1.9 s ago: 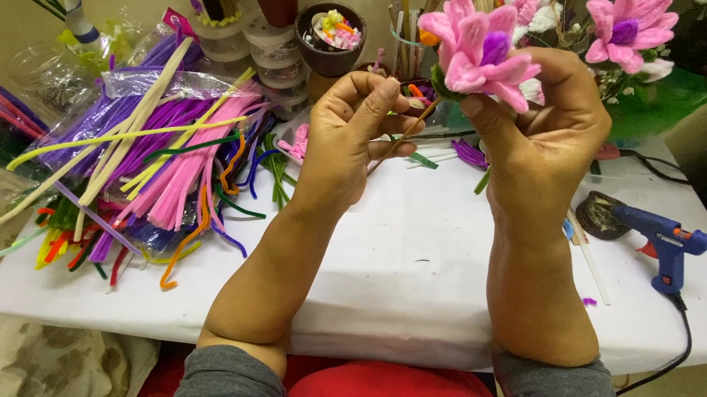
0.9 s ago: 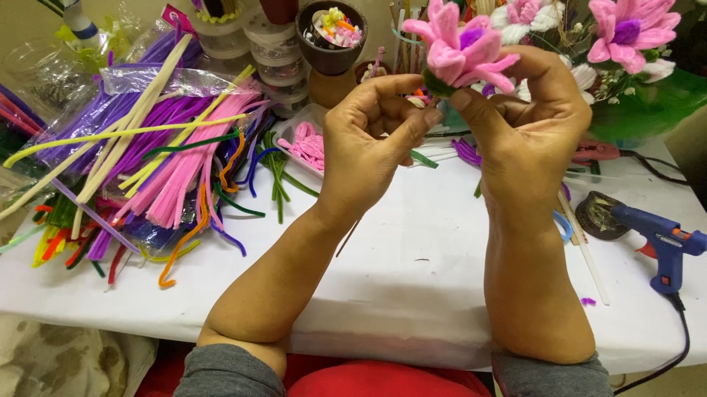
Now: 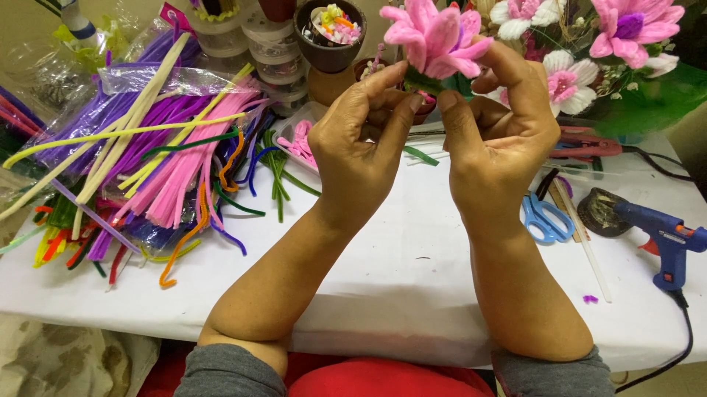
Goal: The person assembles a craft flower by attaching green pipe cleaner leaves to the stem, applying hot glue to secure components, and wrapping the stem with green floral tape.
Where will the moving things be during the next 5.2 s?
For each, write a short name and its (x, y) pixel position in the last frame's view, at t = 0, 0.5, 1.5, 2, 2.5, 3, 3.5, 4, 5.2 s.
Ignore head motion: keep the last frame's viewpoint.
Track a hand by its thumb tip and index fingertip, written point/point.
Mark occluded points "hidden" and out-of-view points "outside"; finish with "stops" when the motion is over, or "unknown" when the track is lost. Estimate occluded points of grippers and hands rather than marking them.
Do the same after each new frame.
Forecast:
pink pipe cleaner flower on a stick with green wrap: (435, 49) (444, 49) (455, 52) (453, 51) (441, 56) (452, 60) (443, 55) (438, 43) (522, 109)
left hand: (420, 101)/(402, 68) (423, 107)/(412, 79) (428, 113)/(421, 70) (429, 113)/(418, 96) (418, 108)/(420, 104) (417, 111)/(422, 122) (412, 106)/(415, 118) (411, 89)/(415, 86) (475, 129)/(468, 126)
right hand: (446, 87)/(477, 47) (446, 86)/(508, 23) (461, 94)/(497, 42) (448, 90)/(484, 60) (449, 96)/(476, 53) (444, 104)/(535, 13) (447, 97)/(539, 13) (434, 164)/(487, 112) (645, 246)/(669, 248)

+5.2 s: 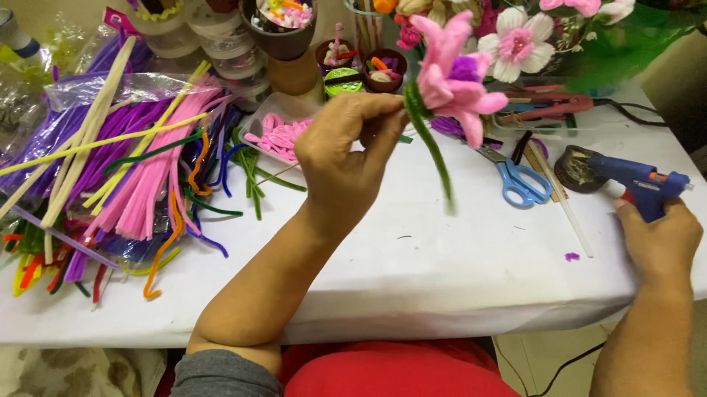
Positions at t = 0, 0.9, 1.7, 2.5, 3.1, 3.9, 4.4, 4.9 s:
pink pipe cleaner flower on a stick with green wrap: (451, 83) (410, 111) (429, 129) (442, 143) (441, 146) (434, 139) (427, 145) (421, 148)
blue hot glue gun: (641, 184) (445, 230) (440, 219) (472, 198) (505, 201) (478, 221) (473, 212) (476, 209)
left hand: (408, 109)/(400, 108) (379, 139)/(360, 139) (394, 153)/(400, 158) (409, 166)/(412, 162) (397, 163)/(415, 152) (406, 150)/(400, 142) (398, 156)/(423, 148) (395, 157)/(427, 149)
right hand: (619, 200)/(642, 199) (443, 254)/(418, 215) (433, 239)/(427, 208) (456, 233)/(454, 202) (491, 235)/(479, 191) (471, 234)/(479, 222) (472, 224)/(475, 226) (476, 222)/(477, 237)

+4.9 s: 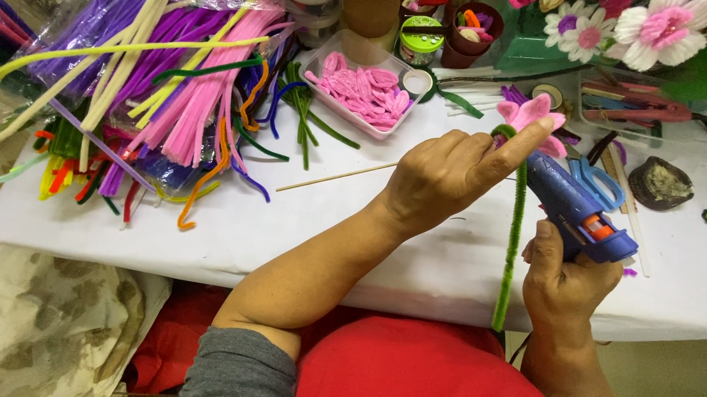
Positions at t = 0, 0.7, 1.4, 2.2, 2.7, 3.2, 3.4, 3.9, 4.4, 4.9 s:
pink pipe cleaner flower on a stick with green wrap: (528, 125) (524, 125) (521, 124) (505, 92) (498, 84) (497, 80) (508, 84) (508, 87) (507, 83) (516, 83)
blue hot glue gun: (572, 207) (570, 207) (564, 210) (691, 213) (702, 191) outside stops
left hand: (486, 130)/(541, 127) (478, 128)/(544, 124) (486, 124)/(532, 115) (468, 104)/(478, 73) (443, 91)/(463, 58) (447, 91)/(470, 60) (459, 90)/(488, 65) (461, 101)/(477, 71) (464, 101)/(469, 88) (472, 106)/(476, 94)
right hand: (547, 220)/(539, 235) (543, 217)/(543, 231) (538, 223)/(541, 235) (668, 229)/(658, 229) (689, 208)/(673, 210) (568, 192)/(606, 168) (477, 163)/(526, 115) (520, 122)/(525, 116) (503, 136)/(507, 128) (509, 135)/(499, 128)

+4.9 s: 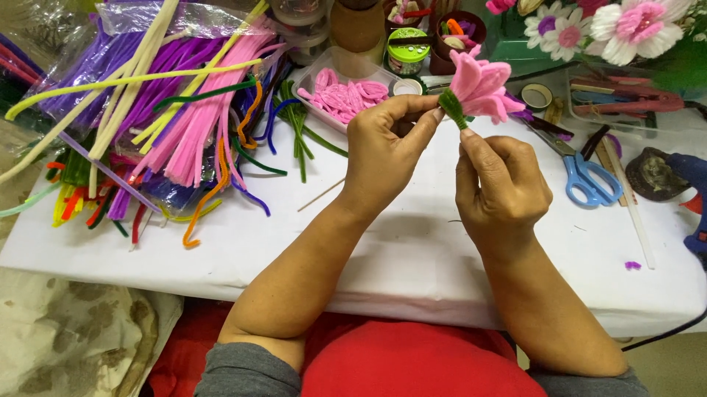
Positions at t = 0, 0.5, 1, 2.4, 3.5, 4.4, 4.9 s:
pink pipe cleaner flower on a stick with green wrap: (477, 88) (495, 90) (490, 92) (490, 100) (495, 100) (504, 81) (519, 78)
left hand: (439, 113)/(442, 101) (452, 124)/(456, 110) (450, 109)/(453, 113) (451, 124)/(448, 139) (460, 124)/(457, 140) (416, 96)/(427, 112) (440, 118)/(436, 107)
right hand: (476, 138)/(464, 132) (501, 137)/(479, 129) (498, 142)/(472, 130) (486, 128)/(495, 111) (488, 137)/(491, 124) (509, 114)/(501, 110) (524, 111)/(516, 110)

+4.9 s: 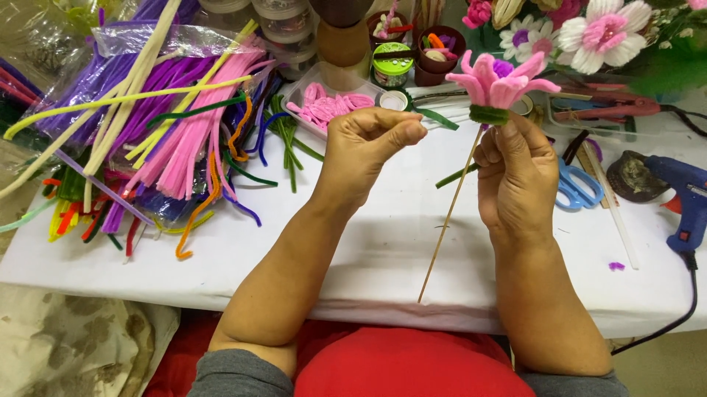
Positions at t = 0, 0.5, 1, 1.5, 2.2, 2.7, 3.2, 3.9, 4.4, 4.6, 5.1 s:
pink pipe cleaner flower on a stick with green wrap: (496, 88) (496, 89) (475, 98) (466, 100) (471, 110) (468, 105) (464, 107) (463, 111) (459, 108) (455, 105) (466, 112)
left hand: (423, 127)/(419, 118) (430, 131)/(421, 89) (461, 152)/(445, 137) (447, 145)/(445, 141) (443, 149)/(448, 148) (441, 146)/(438, 145) (438, 144)/(436, 153) (436, 145)/(438, 157) (434, 144)/(438, 156) (435, 143)/(436, 155) (440, 148)/(438, 153)
right hand: (502, 119)/(495, 118) (501, 124)/(500, 116) (473, 131)/(481, 121) (468, 136)/(477, 126) (464, 141)/(479, 143) (463, 137)/(474, 141) (455, 150)/(471, 158) (461, 147)/(476, 150) (463, 146)/(475, 148) (458, 138)/(471, 142) (452, 137)/(459, 143)

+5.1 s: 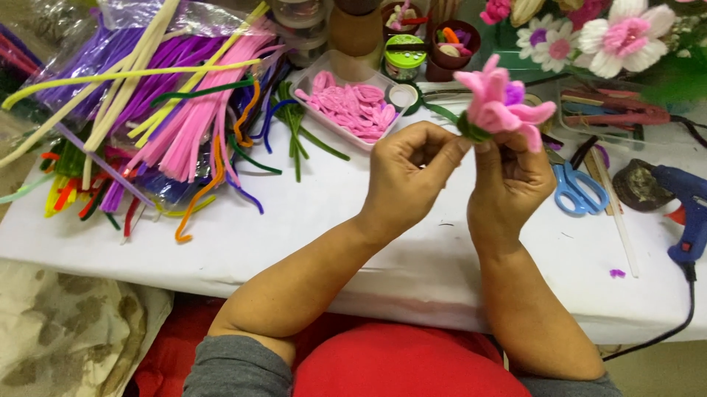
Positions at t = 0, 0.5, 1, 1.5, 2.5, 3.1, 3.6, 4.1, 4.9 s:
pink pipe cleaner flower on a stick with green wrap: (497, 107) (497, 106) (507, 111) (500, 110) (488, 114) (492, 113) (495, 111) (482, 107) (498, 132)
left hand: (467, 142)/(465, 148) (464, 141)/(455, 132) (476, 141)/(468, 142) (465, 138)/(464, 151) (457, 147)/(464, 163) (464, 146)/(468, 158) (474, 150)/(465, 148) (457, 135)/(459, 150) (465, 161)/(466, 175)
right hand: (480, 132)/(485, 139) (488, 141)/(491, 144) (496, 144)/(494, 148) (490, 151)/(494, 152) (488, 156)/(497, 155) (480, 149)/(487, 144) (479, 144)/(491, 145) (477, 150)/(487, 153) (471, 154)/(480, 148)

